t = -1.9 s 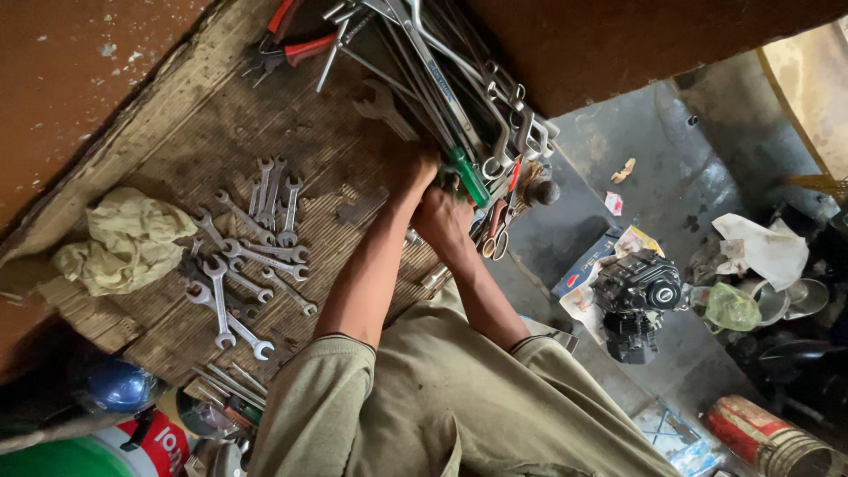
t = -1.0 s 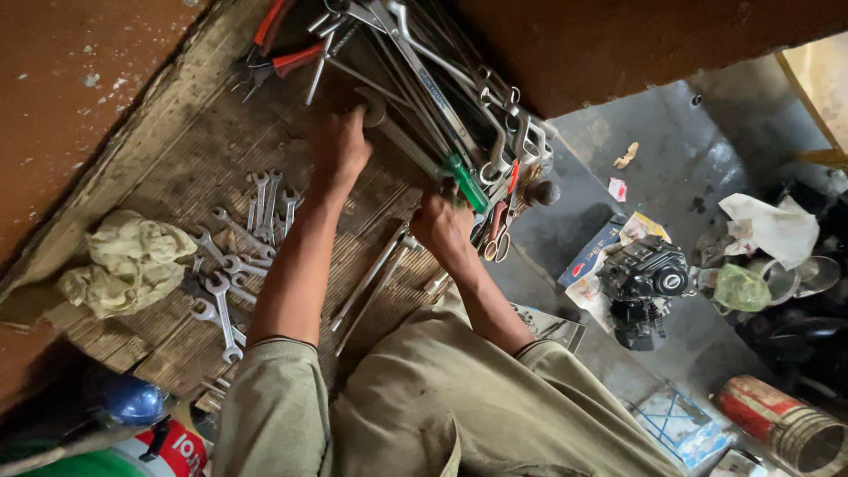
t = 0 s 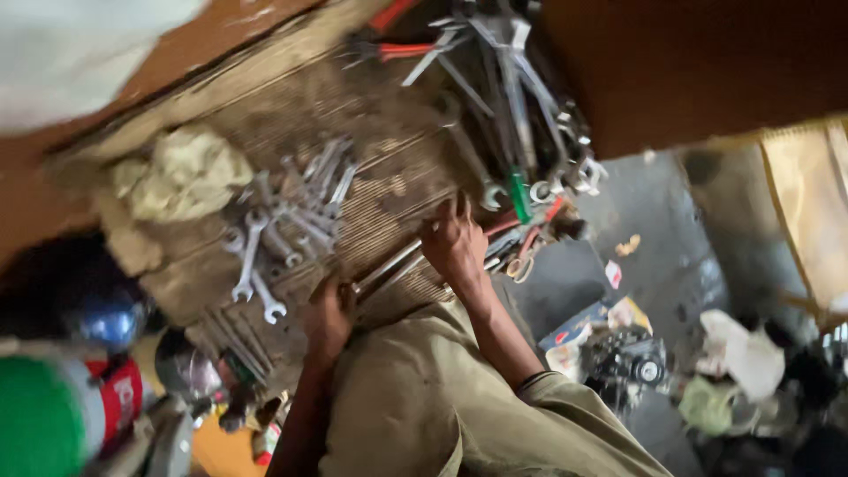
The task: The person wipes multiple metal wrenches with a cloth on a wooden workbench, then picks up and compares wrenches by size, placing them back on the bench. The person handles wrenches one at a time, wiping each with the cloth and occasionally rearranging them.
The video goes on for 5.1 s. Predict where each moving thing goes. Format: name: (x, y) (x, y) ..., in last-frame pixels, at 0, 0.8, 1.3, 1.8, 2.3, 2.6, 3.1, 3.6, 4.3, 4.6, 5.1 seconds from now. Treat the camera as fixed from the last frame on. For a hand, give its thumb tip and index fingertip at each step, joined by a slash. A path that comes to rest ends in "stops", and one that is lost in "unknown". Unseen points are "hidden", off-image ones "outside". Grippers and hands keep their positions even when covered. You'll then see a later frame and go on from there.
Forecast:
long shiny open-ended wrench: (257, 280) (248, 251) (234, 284) (235, 286) (247, 289) (253, 289) (280, 274) (273, 284) stops
long steel open-ended wrench: (248, 257) (248, 257) (251, 265) (267, 276) (246, 269) (249, 271) (303, 237) (399, 204) (464, 175) (465, 175) (466, 157)
left hand: (350, 281)/(341, 264) (274, 249)/(251, 230) (253, 274)/(249, 268) (262, 281)/(253, 271) (268, 281)/(263, 269) (276, 279)/(271, 269) (286, 268)/(280, 256) (407, 195)/(403, 188) (450, 145)/(442, 133) (449, 150)/(442, 139) (427, 179)/(424, 177)
right hand: (425, 222)/(443, 202) (334, 221)/(317, 206) (303, 289)/(289, 271) (308, 287)/(307, 261) (302, 278)/(302, 273) (306, 277)/(297, 272) (344, 248)/(336, 236) (417, 223)/(417, 211) (477, 204)/(488, 197) (480, 204)/(489, 203) (466, 211)/(467, 210)

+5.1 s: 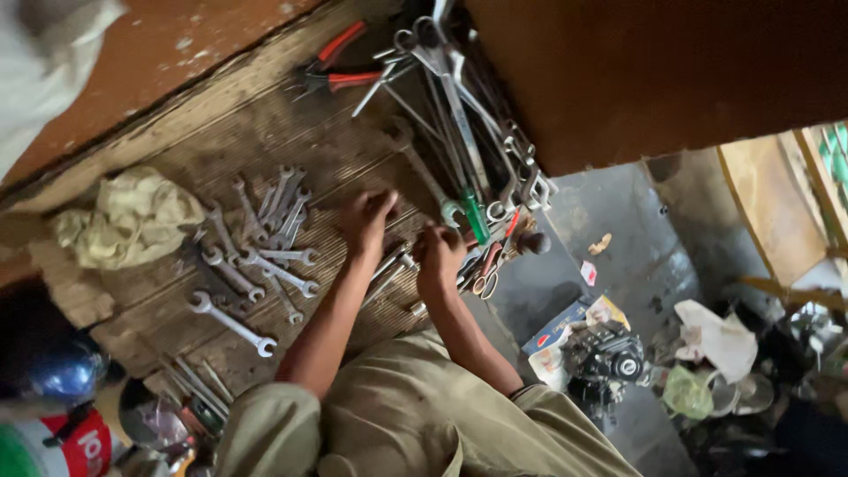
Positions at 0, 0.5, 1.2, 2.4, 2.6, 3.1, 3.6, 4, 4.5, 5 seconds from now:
long shiny open-ended wrench: (232, 325) (216, 321) (241, 306) (243, 302) (244, 302) (226, 311) (244, 301) (223, 311) stops
dark open-ended wrench: (233, 274) (233, 274) (233, 274) (233, 274) (233, 274) (238, 276) (264, 260) (256, 264) (370, 222) (404, 221)
silver open-ended wrench: (280, 273) (228, 278) (277, 328) stops
left hand: (389, 200)/(386, 198) (248, 307)/(230, 308) (267, 293)/(260, 286) (257, 296)/(255, 291) (258, 297)/(256, 293) (245, 310)/(233, 304) (255, 296)/(250, 291) (274, 261)/(264, 247) (370, 201)/(367, 194) (413, 185)/(409, 183)
right hand: (429, 229)/(431, 228) (274, 283)/(268, 275) (317, 260)/(304, 242) (330, 222)/(325, 210) (318, 218)/(298, 203) (266, 279)/(254, 262) (299, 245)/(292, 236) (298, 247)/(293, 242) (417, 226)/(407, 228) (413, 249)/(409, 249)

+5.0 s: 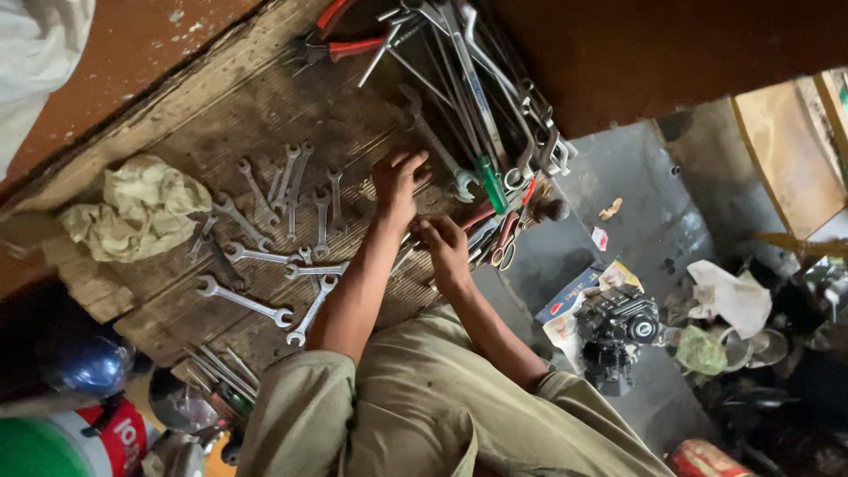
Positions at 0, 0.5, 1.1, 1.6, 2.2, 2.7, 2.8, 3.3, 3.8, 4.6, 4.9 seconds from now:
long shiny open-ended wrench: (244, 301) (244, 301) (255, 279) (240, 305) (248, 293) (261, 286) (259, 286) (261, 285) (261, 271) (268, 259) (287, 248)
dark open-ended wrench: (417, 193) (406, 186) (389, 176) stops
silver open-ended wrench: (313, 310) (313, 310) (313, 310) (297, 320) (259, 281) (254, 295) (252, 296) (254, 296) (256, 281) (262, 267) (283, 254)
left hand: (421, 156)/(417, 155) (284, 274)/(279, 268) (286, 280)/(269, 287) (257, 292)/(255, 290) (262, 274)/(248, 265) (277, 266)/(272, 259) (275, 267)/(270, 260) (270, 265)/(269, 255) (270, 255)/(270, 253) (289, 250)/(270, 232) (306, 238)/(300, 229)
right hand: (425, 223)/(421, 223) (330, 235)/(322, 228) (303, 256)/(284, 238) (334, 287)/(321, 283) (296, 260)/(289, 251) (282, 271)/(278, 261) (283, 271)/(280, 260) (286, 271)/(282, 259) (302, 261)/(299, 252) (315, 262)/(308, 253) (329, 252)/(326, 243)

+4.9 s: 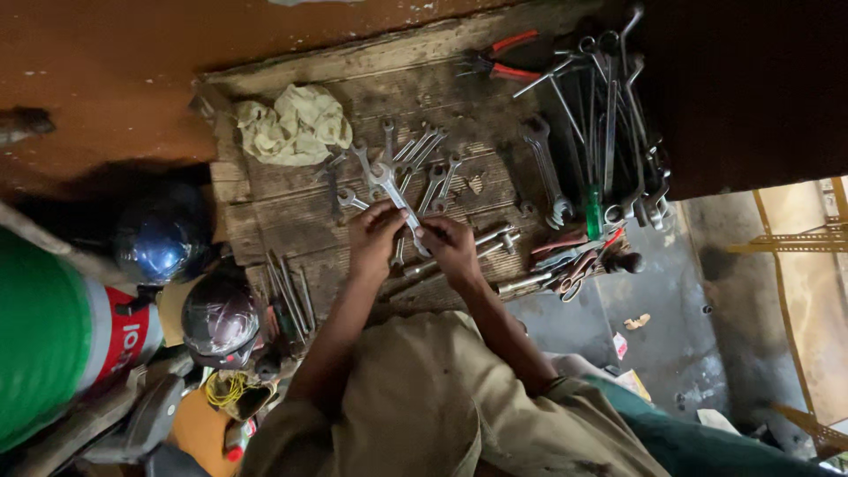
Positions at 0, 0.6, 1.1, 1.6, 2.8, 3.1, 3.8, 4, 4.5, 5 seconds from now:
long shiny open-ended wrench: (401, 208) (511, 184) (537, 191) (537, 195) (542, 178) stops
silver open-ended wrench: (403, 208) (505, 193) (521, 205) (521, 207) hidden hidden hidden hidden hidden hidden
medium open-ended wrench: (366, 166) (366, 166) (366, 166) (366, 166) (366, 166) (366, 166) (366, 166) (366, 166) (361, 204) (338, 220)
left hand: (404, 214)/(401, 206) (500, 193)/(496, 188) (536, 187)/(527, 184) (529, 188)/(522, 176) (388, 243)/(378, 231) (386, 247)/(376, 230) (343, 216)/(331, 204) (344, 223)/(332, 208) (360, 209)/(366, 209) (338, 217)/(334, 211)
right hand: (418, 234)/(417, 226) (524, 222)/(525, 216) (535, 240)/(539, 237) (531, 242)/(531, 237) (430, 191)/(446, 167) (433, 190)/(438, 170) (401, 186)/(407, 177) (375, 191)/(389, 175) (375, 214)/(376, 210) (373, 219)/(360, 190)

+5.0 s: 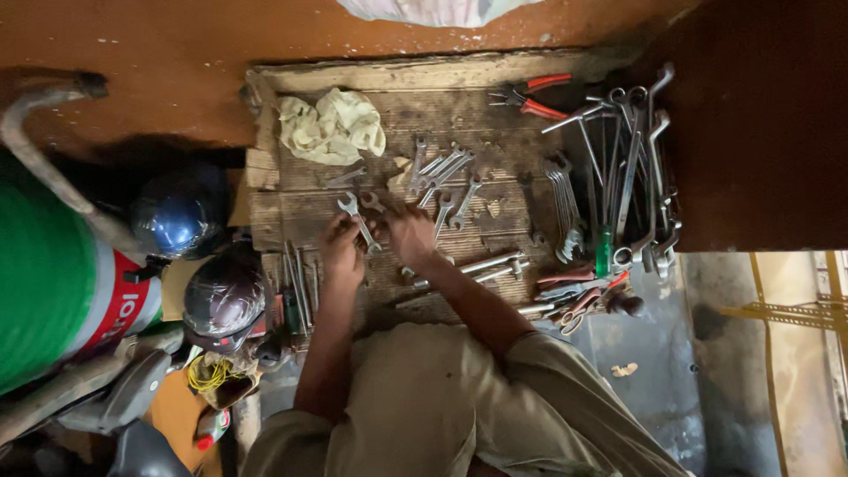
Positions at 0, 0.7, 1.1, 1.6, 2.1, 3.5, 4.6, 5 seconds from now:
medium open-ended wrench: (360, 223) (375, 219) (378, 216) (382, 220) (384, 222) (404, 232) (411, 228) (416, 231)
slim silver open-ended wrench: (390, 216) (401, 189) (389, 216) (389, 220) (391, 222) hidden hidden hidden
left hand: (357, 220)/(354, 214) (367, 217)/(363, 214) (374, 216)/(371, 213) (378, 218)/(374, 212) (380, 218)/(378, 220) (391, 224)/(391, 222) (404, 228)/(403, 223) (407, 227)/(406, 225)
right hand: (390, 227)/(383, 197) (398, 193)/(394, 177) (392, 217)/(385, 200) (400, 225)/(385, 206) (400, 225)/(388, 210) (476, 226)/(477, 219) (421, 230)/(419, 213) (424, 228)/(422, 215)

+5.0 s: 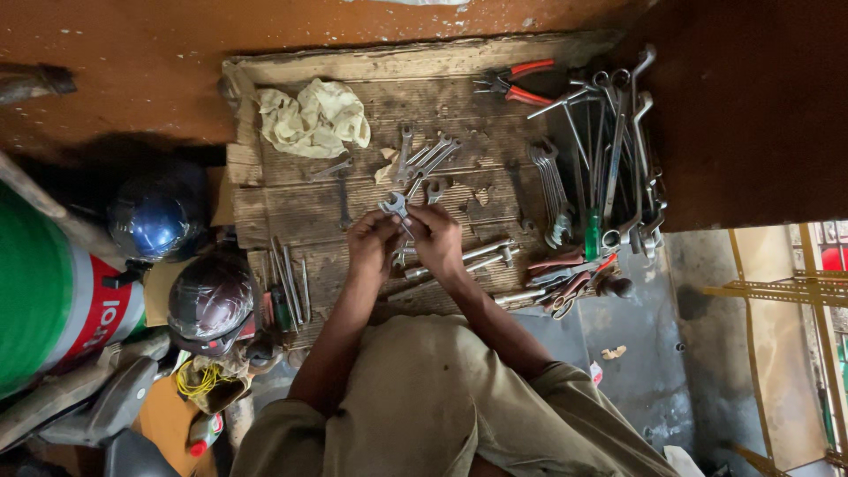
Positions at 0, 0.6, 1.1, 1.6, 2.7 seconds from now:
right hand: (411, 220)/(409, 206) (410, 221)/(405, 206) (413, 224)/(411, 209) (412, 239)/(414, 234) (499, 193)/(505, 191)

